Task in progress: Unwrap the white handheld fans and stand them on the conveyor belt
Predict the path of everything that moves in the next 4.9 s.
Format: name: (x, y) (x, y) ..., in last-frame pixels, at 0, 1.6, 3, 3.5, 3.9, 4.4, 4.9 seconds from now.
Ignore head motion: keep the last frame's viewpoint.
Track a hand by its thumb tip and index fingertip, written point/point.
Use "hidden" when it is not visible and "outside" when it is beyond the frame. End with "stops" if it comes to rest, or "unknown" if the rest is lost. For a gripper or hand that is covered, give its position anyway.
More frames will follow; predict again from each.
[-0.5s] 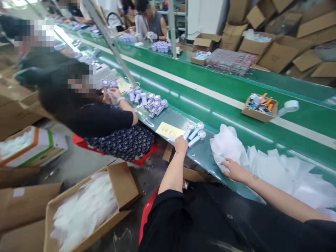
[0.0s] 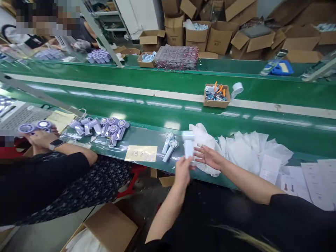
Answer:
pale blue handheld fan: (188, 146) (225, 182) (202, 199) (202, 201) (204, 200) (207, 194) (200, 192)
translucent plastic sleeve: hidden hidden (167, 188) (172, 191) (175, 189) (177, 186) (177, 192)
left hand: (189, 156)/(190, 157) (212, 170)/(208, 171) (191, 193)/(191, 190) (191, 198)/(190, 195) (182, 203)/(182, 203) (192, 200)/(182, 189) (185, 195)/(184, 190)
right hand: (202, 148)/(201, 148) (232, 187)/(222, 176) (205, 207)/(192, 193) (208, 210)/(195, 197) (204, 204)/(198, 194) (201, 198)/(200, 186) (190, 190)/(190, 183)

